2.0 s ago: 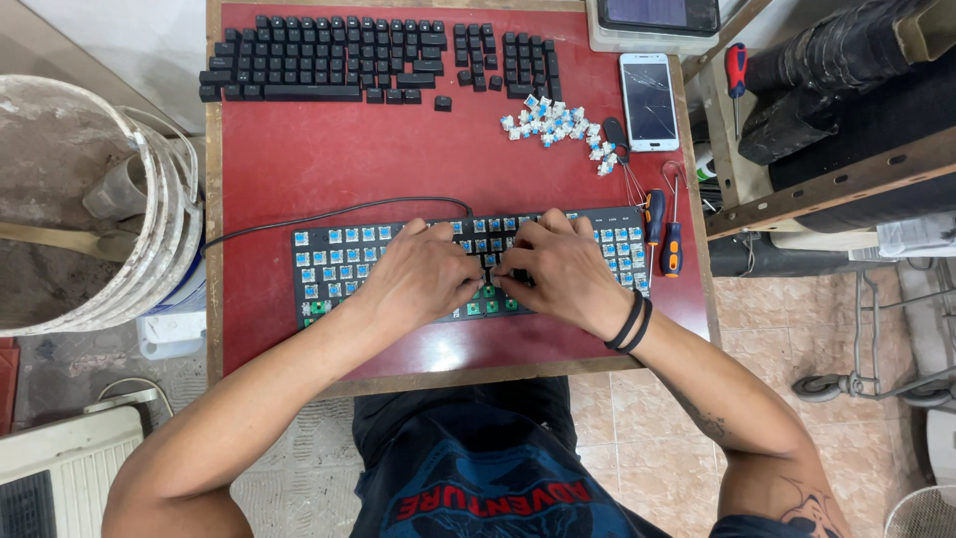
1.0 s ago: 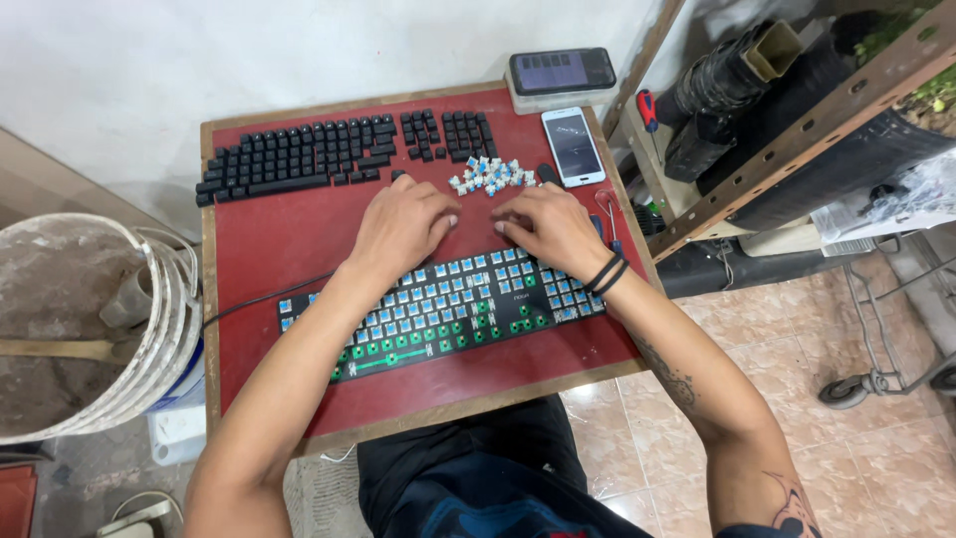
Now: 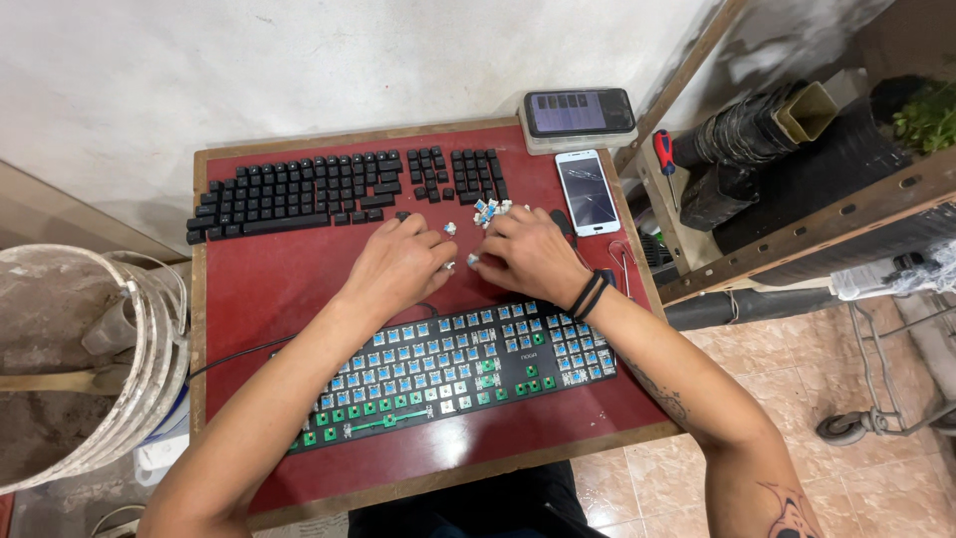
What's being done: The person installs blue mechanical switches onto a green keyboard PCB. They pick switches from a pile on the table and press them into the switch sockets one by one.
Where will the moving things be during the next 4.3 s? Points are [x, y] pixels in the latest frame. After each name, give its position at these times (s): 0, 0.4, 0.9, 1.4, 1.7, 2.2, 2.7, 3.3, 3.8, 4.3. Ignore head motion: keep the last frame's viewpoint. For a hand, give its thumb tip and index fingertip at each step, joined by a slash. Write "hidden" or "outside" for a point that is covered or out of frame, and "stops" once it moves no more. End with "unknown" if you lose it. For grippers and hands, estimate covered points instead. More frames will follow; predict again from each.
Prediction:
blue and white keyboard switch: [448, 266] [440, 277] [445, 280] [452, 281] [460, 301] [459, 373] hidden hidden hidden hidden
blue and white keyboard switch: [472, 260] [477, 271] [482, 277] [485, 279] [485, 320] [489, 349] [486, 348] hidden hidden hidden
left hand: [444, 269]/[441, 259] [437, 296]/[430, 280] [438, 288]/[440, 280] [448, 290]/[446, 280] [454, 307]/[448, 304] [451, 378]/[441, 376] [478, 378]/[475, 380] [482, 386]/[467, 392] stops
right hand: [479, 262]/[487, 255] [490, 277]/[492, 265] [484, 279]/[483, 272] [491, 281]/[490, 278] [495, 323]/[494, 318] [488, 366]/[492, 364] stops

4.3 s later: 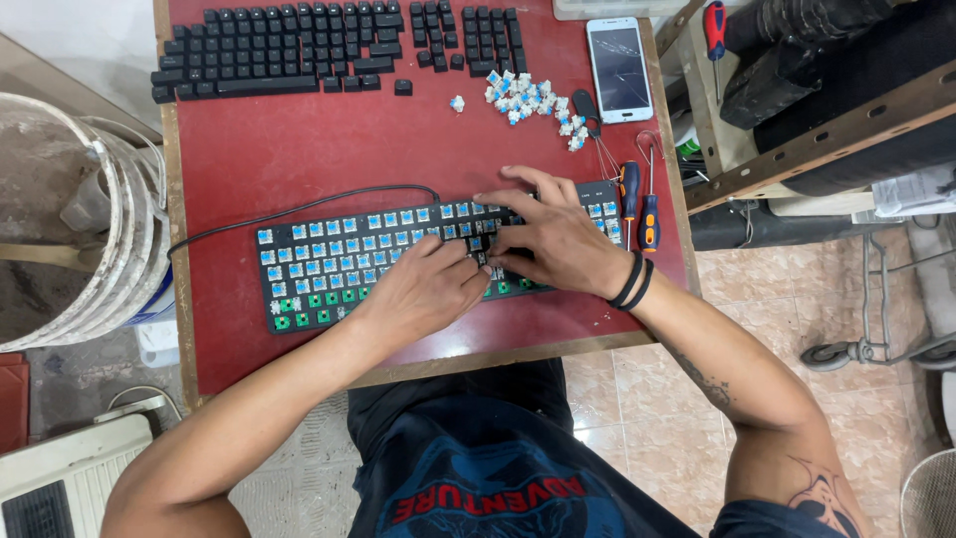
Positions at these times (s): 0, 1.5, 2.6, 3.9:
blue and white keyboard switch: hidden [515, 122] [508, 141] [300, 265]
blue and white keyboard switch: hidden [537, 113] [532, 154] [354, 255]
left hand: [489, 276]/[472, 282] [512, 133]/[514, 116] [506, 148]/[503, 127] [305, 265]/[300, 256]
right hand: [496, 256]/[502, 251] [541, 131]/[543, 109] [534, 164]/[544, 153] [361, 258]/[350, 251]

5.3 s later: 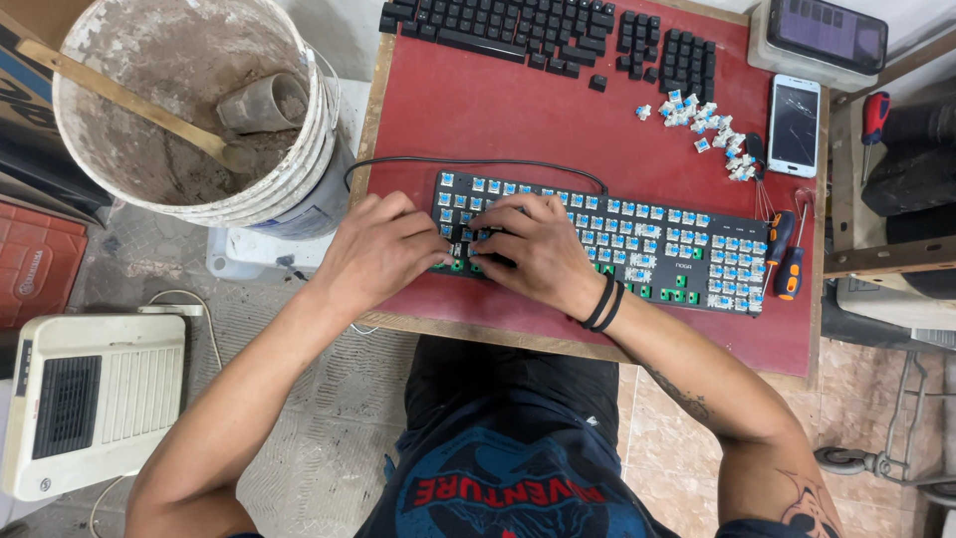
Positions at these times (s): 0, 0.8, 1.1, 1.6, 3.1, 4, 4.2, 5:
blue and white keyboard switch: hidden hidden hidden hidden hidden [691, 132] [688, 134] [499, 226]
blue and white keyboard switch: hidden hidden hidden hidden hidden [692, 152] [696, 160] [540, 234]
left hand: [447, 254]/[438, 247] [439, 258]/[434, 249] [433, 248]/[426, 247] [442, 251]/[435, 246] [574, 197]/[576, 191] [683, 138]/[683, 124] [680, 144]/[691, 131] [507, 231]/[506, 222]
right hand: [475, 253]/[476, 247] [474, 257]/[481, 250] [470, 256]/[479, 248] [470, 258]/[476, 248] [645, 190]/[637, 187] [685, 163]/[700, 150] [692, 171]/[695, 158] [540, 241]/[539, 233]

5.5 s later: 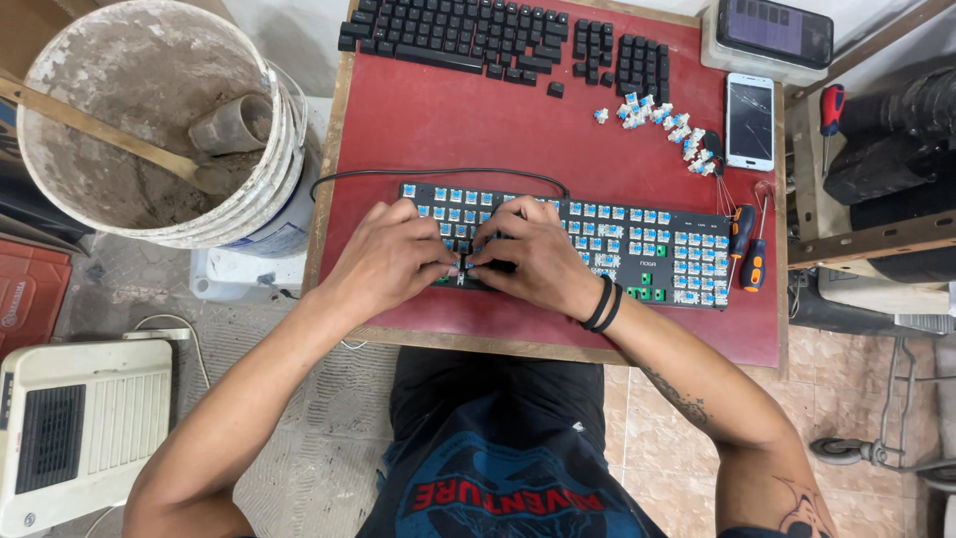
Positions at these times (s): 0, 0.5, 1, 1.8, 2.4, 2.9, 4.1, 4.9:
blue and white keyboard switch: hidden hidden hidden hidden [616, 130] [551, 181] [480, 266] hidden
blue and white keyboard switch: hidden hidden hidden hidden [637, 135] [587, 189] hidden hidden
left hand: [448, 269]/[443, 264] [446, 272]/[444, 266] [452, 254]/[451, 251] [611, 131]/[618, 118] [610, 141]/[616, 125] [546, 191]/[554, 171] [475, 272]/[471, 268] [570, 161]/[578, 143]
right hand: [474, 269]/[478, 263] [469, 269]/[476, 268] [504, 249]/[493, 247] [653, 146]/[655, 131] [634, 144]/[642, 133] [580, 196]/[584, 182] [502, 273]/[506, 269] [612, 157]/[610, 143]

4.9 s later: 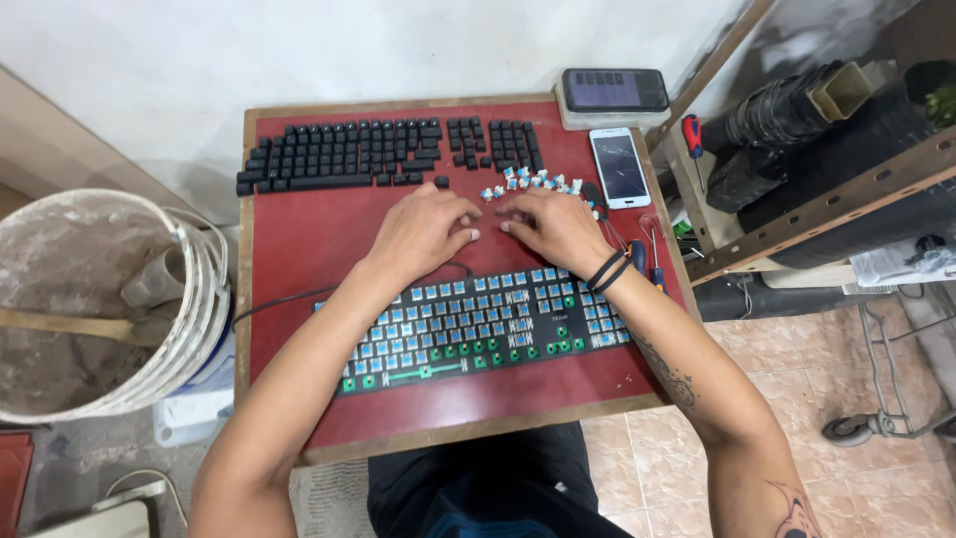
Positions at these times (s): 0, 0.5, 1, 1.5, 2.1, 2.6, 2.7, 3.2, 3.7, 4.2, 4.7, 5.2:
blue and white keyboard switch: [487, 193] [487, 198] [466, 225] [419, 315] hidden hidden hidden hidden hidden hidden hidden hidden
blue and white keyboard switch: [499, 190] [500, 193] [497, 224] [449, 307] [453, 349] [454, 354] hidden hidden hidden hidden hidden hidden
left hand: [471, 236]/[475, 220] [482, 211]/[484, 196] [464, 241]/[467, 225] [417, 322]/[413, 314] [435, 342]/[418, 359] [420, 336]/[419, 358] [420, 342]/[423, 358] [429, 363]/[428, 369] [418, 348]/[421, 357] [455, 325]/[445, 318] [509, 195]/[511, 180] [498, 208]/[500, 193]
right hand: [507, 225]/[502, 212] [511, 202]/[507, 192] [501, 231]/[488, 222] [460, 317]/[449, 299] [457, 354]/[448, 348] [462, 357]/[462, 353] [459, 360]/[460, 352] [452, 361]/[466, 352] [457, 356]/[466, 351] [482, 314]/[477, 308] [534, 200]/[533, 179] [527, 202]/[532, 189]

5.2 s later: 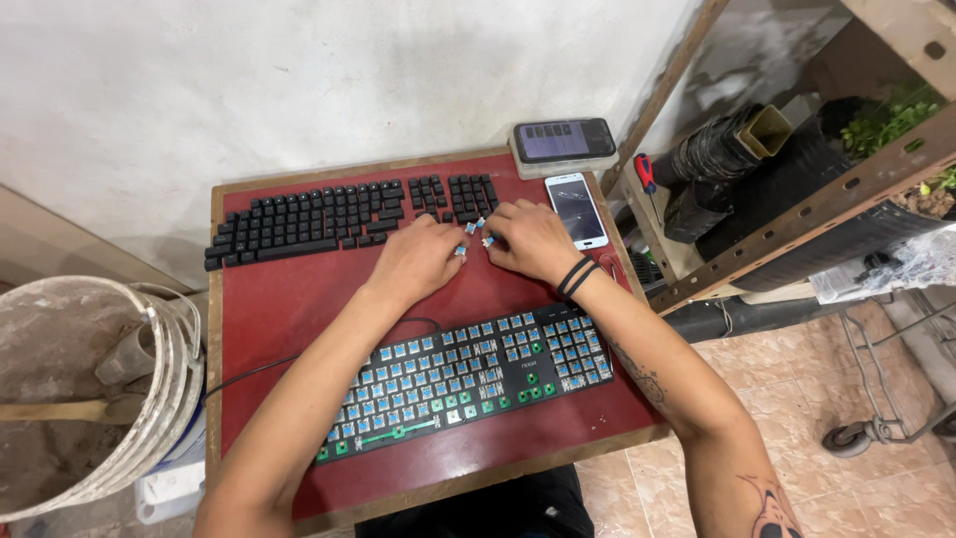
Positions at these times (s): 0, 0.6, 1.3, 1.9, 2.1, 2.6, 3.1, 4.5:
blue and white keyboard switch: [460, 250] [420, 364] [427, 385] [434, 410] hidden hidden hidden hidden
blue and white keyboard switch: [488, 241] [450, 357] [448, 386] [449, 409] hidden hidden hidden hidden
left hand: [461, 260]/[462, 245] [417, 372]/[416, 362] [425, 392]/[420, 383] [436, 421]/[432, 407] [432, 419]/[428, 408] [432, 411]/[427, 407] [438, 410]/[425, 412] [431, 413]/[414, 416]
right hand: [490, 250]/[494, 237] [452, 358]/[455, 351] [454, 387]/[449, 389] [455, 414]/[449, 408] [452, 409]/[447, 403] [458, 405]/[456, 399] [451, 405]/[461, 397] [451, 401]/[456, 394]

